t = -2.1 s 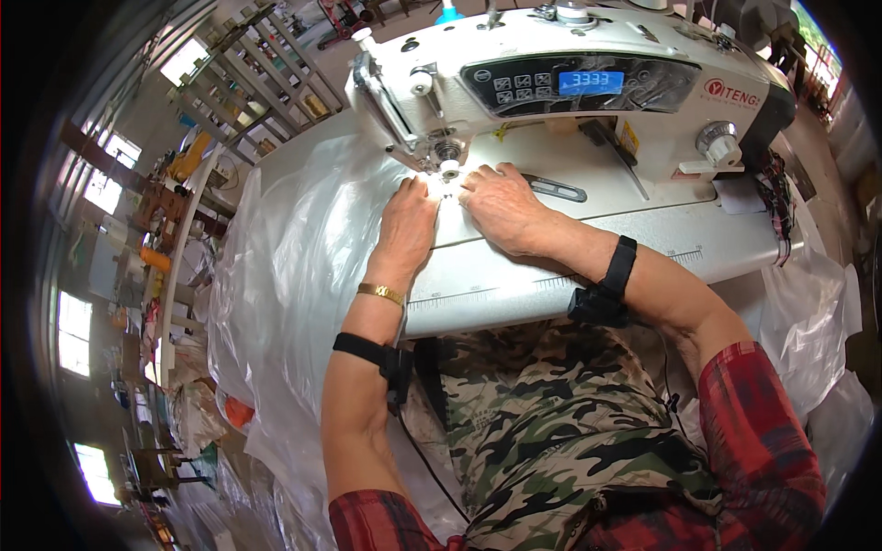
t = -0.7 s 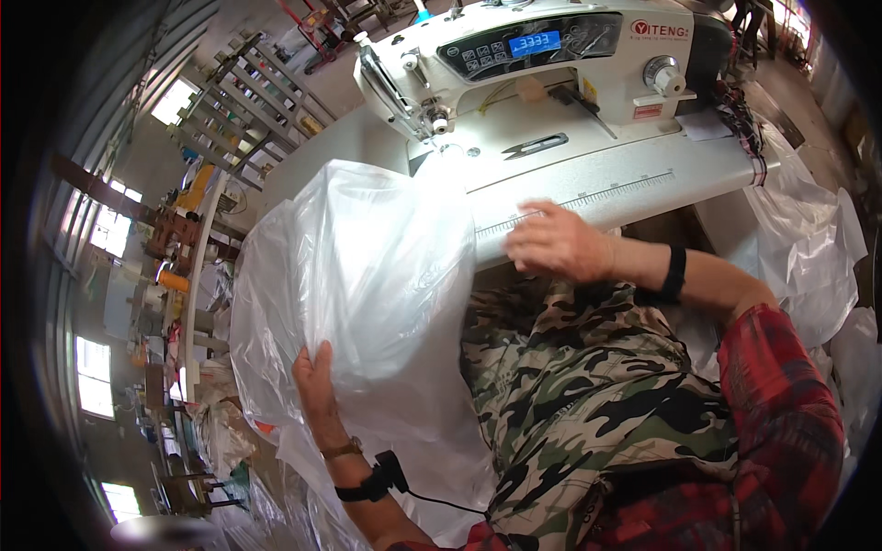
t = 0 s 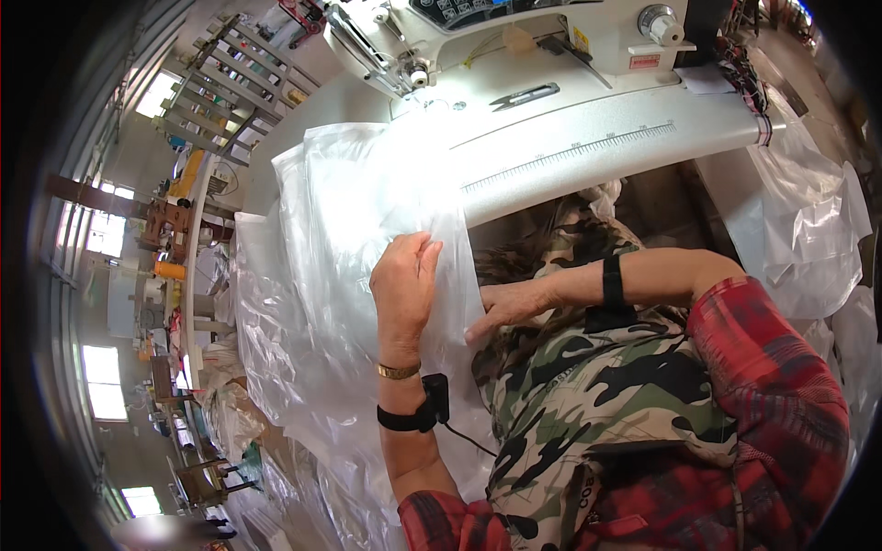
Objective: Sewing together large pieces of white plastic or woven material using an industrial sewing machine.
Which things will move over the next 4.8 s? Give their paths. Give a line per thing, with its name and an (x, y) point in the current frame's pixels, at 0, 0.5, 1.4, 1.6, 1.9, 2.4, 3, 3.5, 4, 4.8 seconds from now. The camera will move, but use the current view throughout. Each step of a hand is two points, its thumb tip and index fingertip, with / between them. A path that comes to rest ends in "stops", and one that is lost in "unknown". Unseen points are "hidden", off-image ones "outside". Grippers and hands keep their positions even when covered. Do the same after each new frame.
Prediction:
large translucent white plastic bag: (345, 262) (365, 269) (358, 280) (353, 274) (345, 248) (354, 228) (339, 224) (356, 256) (365, 256) (380, 285)
left hand: (439, 244)/(428, 234) (469, 285)/(464, 284) (465, 276)/(468, 272) (465, 284)/(467, 268) (462, 289)/(454, 251) (467, 260)/(470, 235) (431, 156)/(434, 150) (361, 198)/(340, 195) (363, 197)/(341, 193) (368, 208)/(345, 199)
right hand: (465, 329)/(457, 331) (489, 370)/(511, 361) (449, 158)/(440, 156) (442, 162)/(440, 156) (435, 166)/(432, 160) (437, 164)/(445, 147) (452, 154)/(445, 149) (446, 183)/(446, 176) (456, 338)/(459, 344) (511, 321)/(524, 333)

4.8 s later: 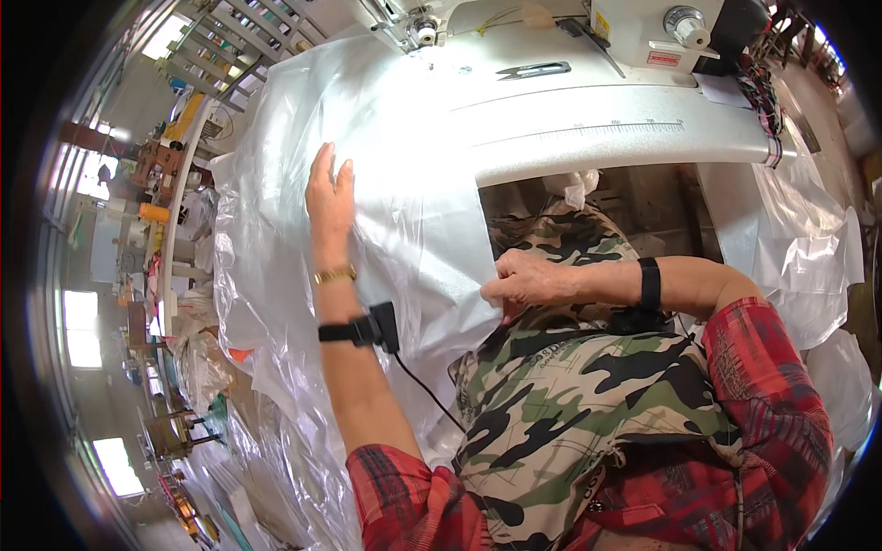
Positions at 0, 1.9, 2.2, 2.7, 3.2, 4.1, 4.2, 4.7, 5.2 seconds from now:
large translucent white plastic bag: (358, 241) (345, 229) (343, 237) (339, 217) (319, 189) (313, 235) (300, 247) (353, 257) (336, 254)
left hand: (357, 162)/(335, 151) (466, 260)/(463, 261) (455, 266)/(455, 260) (457, 274)/(458, 241) (434, 186)/(441, 174) (341, 182)/(327, 170) (343, 183)/(331, 169) (343, 179)/(330, 163) (427, 279)/(411, 274)
right hand: (487, 294)/(499, 308) (481, 314)/(491, 303) (481, 274)/(488, 260) (434, 121)/(443, 100) (439, 124)/(448, 108) (443, 175)/(441, 166) (443, 247)/(425, 234) (484, 305)/(484, 297) (487, 310)/(489, 303)

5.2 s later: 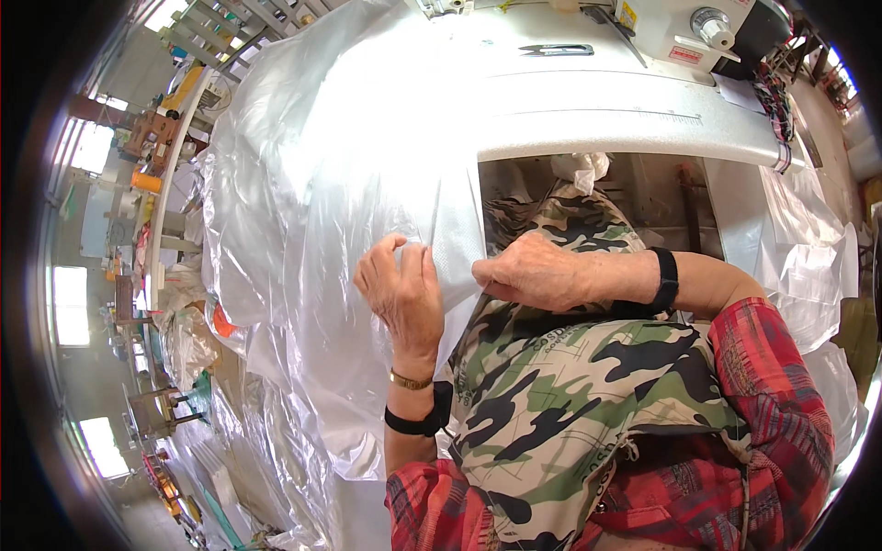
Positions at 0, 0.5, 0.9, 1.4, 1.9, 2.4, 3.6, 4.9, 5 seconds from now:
large translucent white plastic bag: (338, 220) (338, 222) (340, 224) (344, 228) (339, 223) (340, 191) (315, 153) (302, 210) (300, 213)
left hand: (433, 252)/(416, 246) (441, 253)/(428, 250) (468, 250)/(452, 239) (466, 262)/(465, 253) (473, 253)/(471, 252) (466, 258)/(453, 229) (448, 90)/(442, 86) (358, 142)/(344, 128) (358, 141)/(344, 127)
right hand: (494, 288)/(497, 281) (496, 296)/(499, 286) (497, 296)/(497, 285) (494, 302)/(491, 291) (490, 310)/(491, 301) (452, 122)/(453, 99) (469, 95)/(457, 86) (469, 298)/(465, 287) (488, 302)/(487, 289)

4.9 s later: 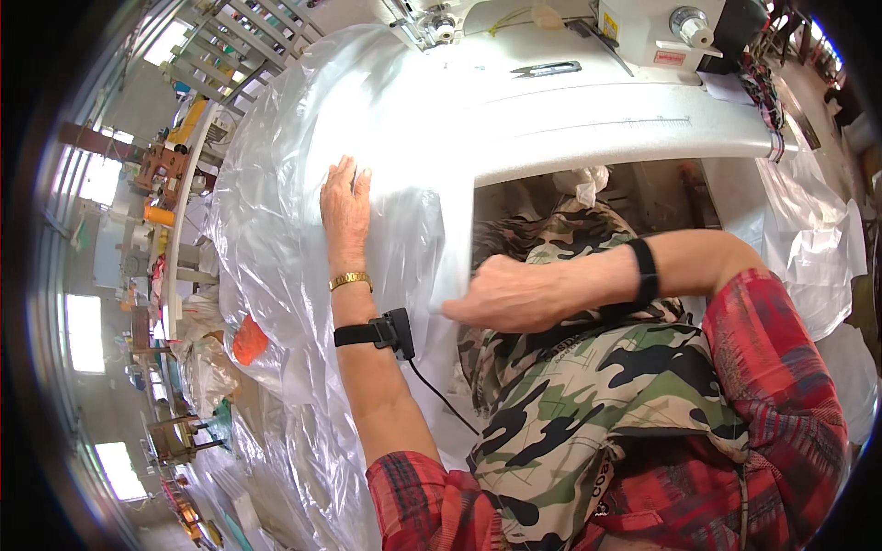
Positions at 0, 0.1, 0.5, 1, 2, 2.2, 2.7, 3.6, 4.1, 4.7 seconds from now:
large translucent white plastic bag: (317, 241) (316, 243) (340, 235) (352, 236) (340, 205) (322, 203) (343, 219) (336, 187) (321, 153) (329, 95)
left hand: (366, 173)/(351, 160) (366, 172)/(351, 159) (446, 237)/(417, 215) (481, 284)/(478, 273) (417, 289)/(417, 283) (422, 286)/(424, 281) (472, 310)/(475, 293) (463, 247)/(470, 228) (436, 141)/(438, 148) (427, 114)/(424, 109)
right hand: (482, 316)/(477, 306) (499, 318)/(498, 306) (523, 313)/(526, 305) (508, 336)/(504, 326) (451, 225)/(450, 209) (403, 305)/(396, 296) (489, 227)/(491, 220) (451, 127)/(454, 105) (450, 126)/(453, 112) (440, 123)/(443, 116)

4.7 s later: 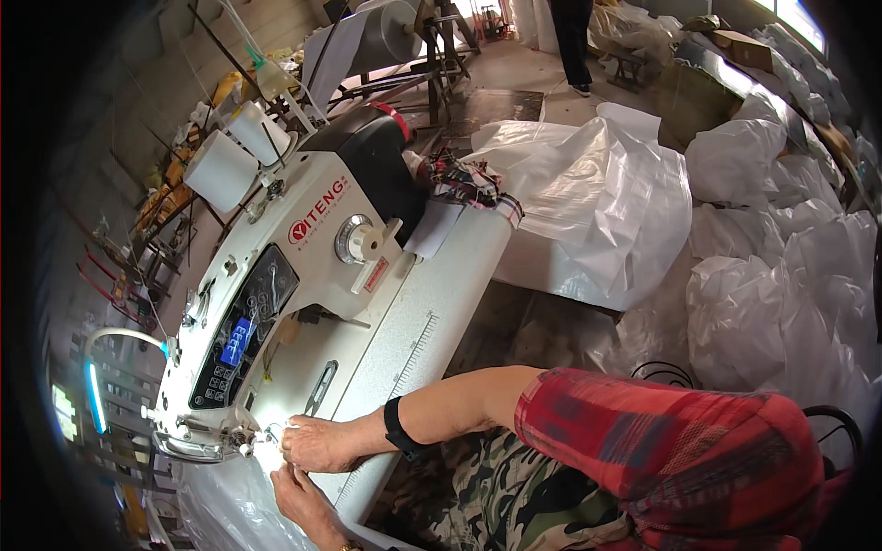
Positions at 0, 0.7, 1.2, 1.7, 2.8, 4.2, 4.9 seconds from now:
large translucent white plastic bag: (232, 507) (214, 492) outside outside outside outside hidden
black thread snips: (321, 387) (317, 395) (314, 400) (284, 460) (314, 377) stops
left hand: (295, 471)/(289, 467) (269, 463)/(269, 462) (276, 493)/(267, 482) (279, 491)/(274, 482) outside outside unknown
right hand: (308, 467)/(304, 459) (321, 407)/(324, 393) (326, 396)/(329, 383) (295, 457)/(297, 441) (310, 500)/(290, 490) outside outside

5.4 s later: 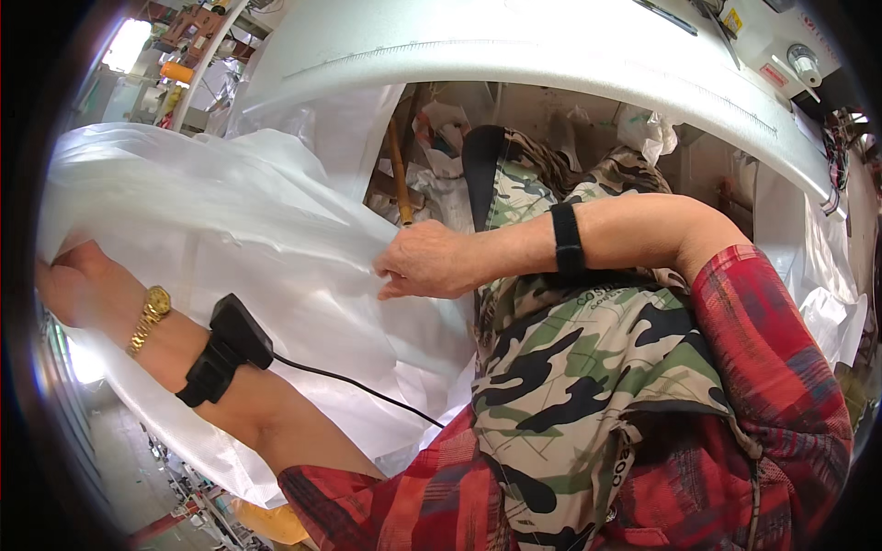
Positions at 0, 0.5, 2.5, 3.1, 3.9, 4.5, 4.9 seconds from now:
matte white fabric sheet: (262, 275) (281, 293) (328, 240) (485, 231) (610, 217) (607, 193) (633, 193)
glossy white plastic sheet: (820, 289) (820, 289) (820, 289) (820, 289) (820, 289) (830, 340) (836, 414)
right hand: (386, 299)/(394, 276) (337, 222)/(363, 218) (424, 116)/(428, 100) (474, 139)/(493, 131) (798, 240)/(784, 236) unknown

